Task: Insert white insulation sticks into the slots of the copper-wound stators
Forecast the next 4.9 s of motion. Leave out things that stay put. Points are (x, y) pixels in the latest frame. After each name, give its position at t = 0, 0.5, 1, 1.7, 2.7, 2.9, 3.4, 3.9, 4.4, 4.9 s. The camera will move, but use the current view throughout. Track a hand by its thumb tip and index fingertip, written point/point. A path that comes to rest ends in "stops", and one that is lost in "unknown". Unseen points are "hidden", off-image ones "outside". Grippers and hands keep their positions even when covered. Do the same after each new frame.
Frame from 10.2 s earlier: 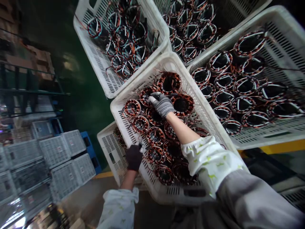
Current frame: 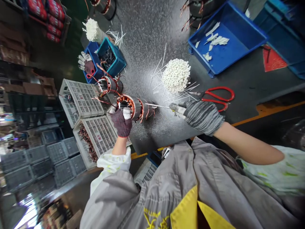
yellow-handled screwdriver: (174, 109) (170, 108) (169, 112) (172, 112) (172, 111) (172, 109) (159, 111) (189, 85) (186, 92) (183, 99)
bundle of white insulation sticks: (176, 76) (176, 76) (176, 76) (176, 76) (176, 76) (176, 76) (176, 76) (185, 59) (186, 55) (186, 55)
left hand: (126, 110)/(130, 110) (142, 112)/(136, 108) (142, 119)/(137, 111) (143, 117)/(137, 110) (144, 117)/(137, 109) (143, 117)/(137, 109) (140, 118)/(135, 111) (140, 117)/(135, 109) (141, 117)/(134, 110) (141, 115)/(135, 112)
right hand: (182, 112)/(173, 107) (177, 110)/(168, 107) (178, 112)/(168, 111) (177, 115)/(171, 112) (176, 113)/(170, 111) (176, 110)/(170, 110) (158, 113)/(157, 112) (189, 84)/(186, 85) unknown

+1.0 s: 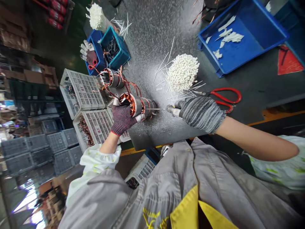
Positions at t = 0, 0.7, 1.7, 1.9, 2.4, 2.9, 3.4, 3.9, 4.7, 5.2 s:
stack of copper-wound stators: (135, 106) (137, 106) (138, 105) (138, 105) (135, 105) (136, 105) (135, 104) (134, 105) (140, 114) (138, 118)
yellow-handled screwdriver: (172, 110) (174, 111) (174, 109) (174, 108) (161, 109) (194, 84) (190, 91) (186, 98) (266, 40) (266, 40)
bundle of white insulation sticks: (183, 72) (183, 72) (183, 72) (183, 72) (183, 72) (193, 55) (194, 48) stops
left hand: (142, 115)/(138, 107) (144, 114)/(138, 106) (144, 114)/(138, 105) (144, 114)/(138, 105) (140, 114)/(136, 107) (140, 113)/(136, 105) (142, 113)/(135, 106) (142, 111)/(136, 107) (146, 128)/(141, 124) (149, 122)/(141, 120)
right hand: (180, 111)/(170, 109) (179, 114)/(172, 110) (177, 112)/(171, 110) (178, 109)/(171, 108) (159, 110)/(158, 109) (194, 83)/(190, 83) unknown

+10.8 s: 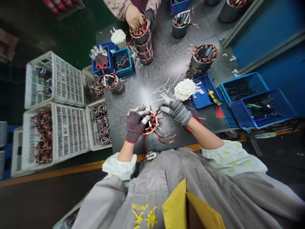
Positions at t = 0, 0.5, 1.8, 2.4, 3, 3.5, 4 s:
right hand: (159, 109)/(158, 111) (160, 111)/(160, 111) (157, 105)/(156, 107) (156, 105)/(155, 107) (154, 105)/(153, 106) (158, 107)/(157, 108) (159, 109)/(158, 111)

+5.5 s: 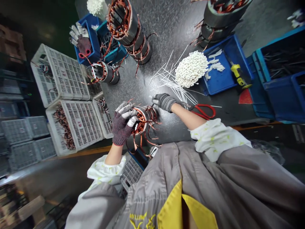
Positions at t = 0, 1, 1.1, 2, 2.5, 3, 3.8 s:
right hand: (153, 101)/(153, 101) (153, 109)/(153, 108) (151, 109)/(153, 108) (157, 103)/(157, 105) (159, 104)/(159, 103) (156, 105)/(153, 104) (156, 110)/(153, 109)

